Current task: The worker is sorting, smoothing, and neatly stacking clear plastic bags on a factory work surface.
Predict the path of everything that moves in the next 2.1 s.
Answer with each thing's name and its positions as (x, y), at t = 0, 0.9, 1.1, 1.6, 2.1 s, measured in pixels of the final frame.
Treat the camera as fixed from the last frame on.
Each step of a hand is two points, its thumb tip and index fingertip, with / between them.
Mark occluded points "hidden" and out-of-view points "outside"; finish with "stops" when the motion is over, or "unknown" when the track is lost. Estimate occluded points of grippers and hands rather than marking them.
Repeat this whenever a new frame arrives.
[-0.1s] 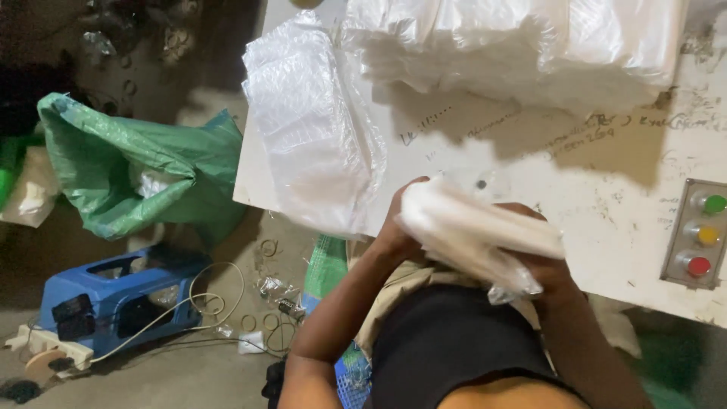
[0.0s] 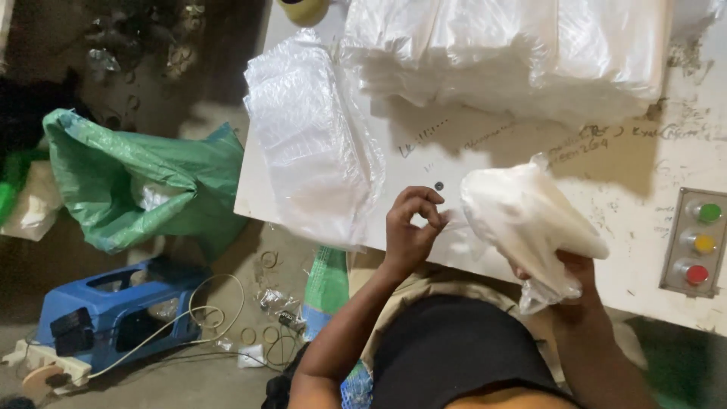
folded bundle of clear plastic bags: (528, 225) (497, 178) (491, 182) (520, 197) (519, 188)
left hand: (445, 214)/(436, 215) (514, 264)/(516, 260) (541, 298)/(544, 294) (490, 249)/(491, 208) (488, 193)/(496, 162)
right hand: (506, 259)/(513, 205) (524, 212)/(527, 194) (513, 192)/(507, 209) (602, 167)/(600, 158) (472, 177)/(493, 123)

